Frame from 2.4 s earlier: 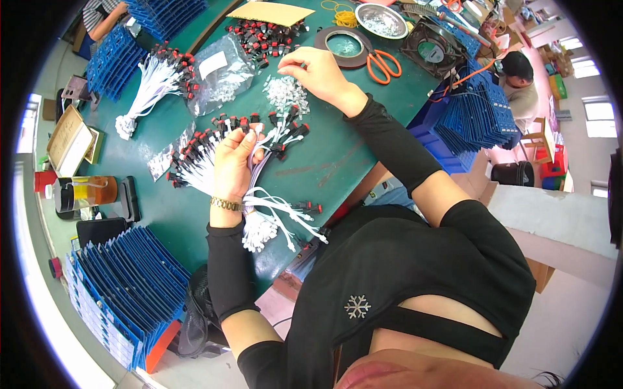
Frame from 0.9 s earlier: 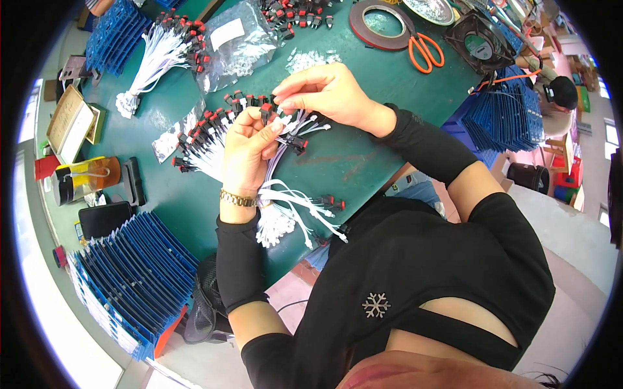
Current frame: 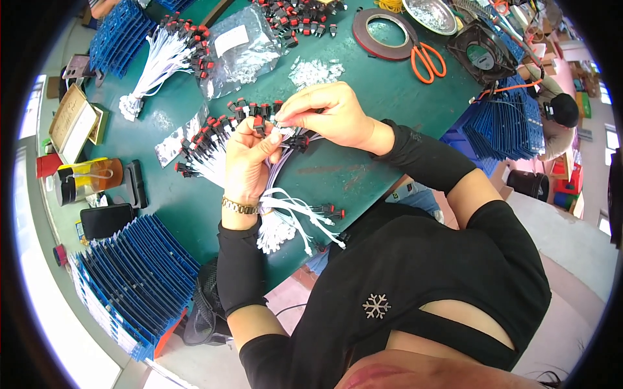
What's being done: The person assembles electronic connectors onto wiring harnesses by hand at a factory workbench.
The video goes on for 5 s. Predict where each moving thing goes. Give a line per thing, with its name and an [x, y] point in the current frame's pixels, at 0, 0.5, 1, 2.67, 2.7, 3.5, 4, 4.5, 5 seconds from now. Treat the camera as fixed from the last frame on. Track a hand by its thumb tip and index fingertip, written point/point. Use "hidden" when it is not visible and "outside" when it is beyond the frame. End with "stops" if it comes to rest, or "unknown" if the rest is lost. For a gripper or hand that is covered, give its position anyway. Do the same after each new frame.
white wire harness bundle with red and black switches: [258, 175] [259, 174] [259, 175] [258, 176] [258, 176] [258, 178] [261, 176] [264, 185] [269, 182]
left hand: [276, 133]/[266, 126] [277, 134]/[267, 129] [278, 138]/[267, 133] [292, 149]/[282, 145] [293, 149]/[283, 146] [274, 130]/[266, 126] [266, 154]/[266, 134] [286, 181]/[278, 157] [296, 186]/[303, 176]
right hand: [290, 124]/[282, 118] [291, 123]/[283, 119] [289, 126]/[277, 118] [299, 140]/[292, 135] [299, 141]/[293, 136] [313, 81]/[305, 79] [310, 157]/[298, 134] [308, 182]/[291, 154] [333, 209]/[321, 164]

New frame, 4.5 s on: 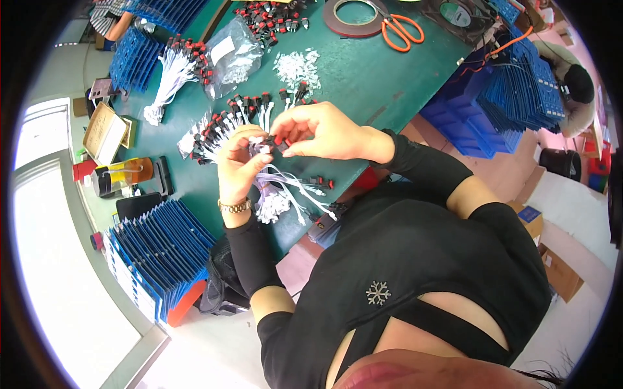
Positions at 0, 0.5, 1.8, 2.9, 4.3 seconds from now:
small clear LED: hidden hidden hidden [332, 97] [262, 94]
left hand: [273, 156]/[264, 137] [289, 162]/[293, 152] [244, 106]/[260, 94] [255, 108]/[257, 101] [252, 107]/[263, 108]
right hand: [290, 155]/[273, 133] [310, 176]/[296, 137] [319, 227]/[296, 205] [342, 93]/[341, 87] [265, 88]/[263, 90]

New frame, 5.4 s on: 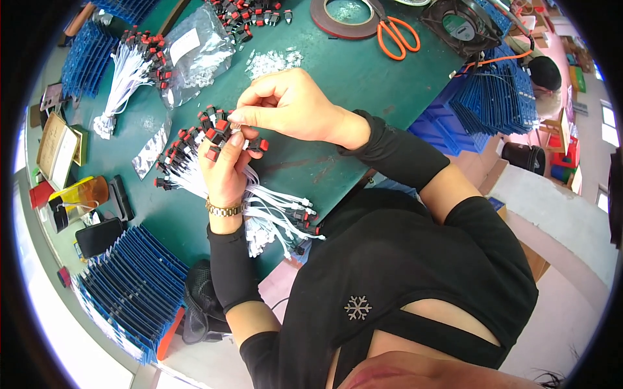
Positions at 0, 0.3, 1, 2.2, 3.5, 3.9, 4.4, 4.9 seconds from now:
small clear LED: hidden hidden hidden hidden [313, 105] [310, 106] [249, 119] [246, 123]
left hand: [234, 136]/[239, 122] [235, 136]/[240, 122] [240, 131]/[248, 124] [236, 134]/[246, 127] [230, 116]/[246, 117] [242, 123]/[244, 118] [247, 124]/[251, 118] [250, 123]/[254, 120]
right hand: [240, 119]/[238, 120] [240, 123]/[238, 120] [244, 119]/[245, 120] [242, 123]/[244, 124] [286, 63]/[287, 61] [319, 95]/[314, 90] [261, 103]/[249, 99] [262, 113]/[255, 112]

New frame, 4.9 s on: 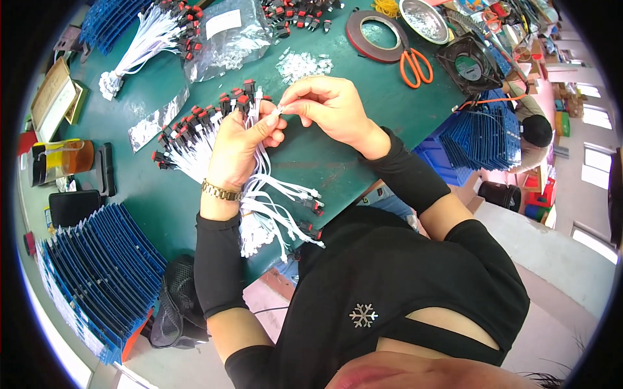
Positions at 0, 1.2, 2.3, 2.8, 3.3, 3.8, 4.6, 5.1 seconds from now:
small clear LED: [278, 110] [282, 124] hidden hidden hidden hidden hidden hidden
left hand: [275, 114]/[277, 114] [282, 121]/[282, 121] [267, 111]/[280, 119] [267, 109]/[277, 114] [259, 107]/[271, 113] [262, 110]/[271, 113] [261, 114]/[272, 116] [266, 115]/[275, 118]
right hand: [291, 107]/[284, 104] [291, 115]/[285, 116] [286, 102]/[281, 105] [291, 85]/[286, 86] [290, 86]/[282, 86] [278, 97]/[276, 101] [282, 102]/[279, 104] [280, 103]/[279, 105]

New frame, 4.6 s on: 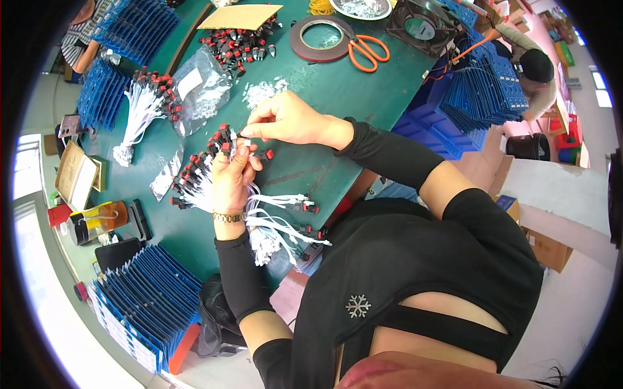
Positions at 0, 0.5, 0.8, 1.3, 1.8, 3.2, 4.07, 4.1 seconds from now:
left hand: [242, 146]/[251, 145] [245, 146]/[254, 146] [243, 146]/[252, 147] [239, 142]/[248, 143] [225, 139]/[241, 136] [249, 146]/[255, 150] [250, 142]/[252, 144] [249, 143]/[251, 145]
right hand: [249, 133]/[250, 134] [248, 135]/[252, 135] [248, 137]/[249, 136] [247, 137]/[252, 141] [280, 168]/[282, 166] [251, 128]/[241, 123] [253, 129]/[251, 130] [253, 128]/[251, 130]

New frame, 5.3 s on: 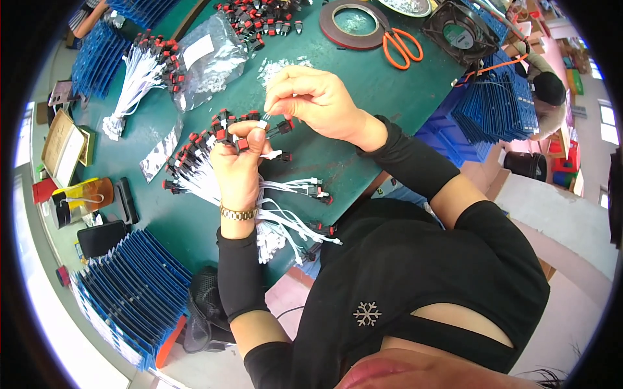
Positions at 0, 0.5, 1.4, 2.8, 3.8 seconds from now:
small clear LED: [267, 115] [265, 120] [265, 130] hidden hidden
right hand: [275, 106]/[270, 106] [273, 117]/[273, 111] [270, 126]/[268, 119] [305, 119]/[299, 112] [273, 104]/[265, 100]

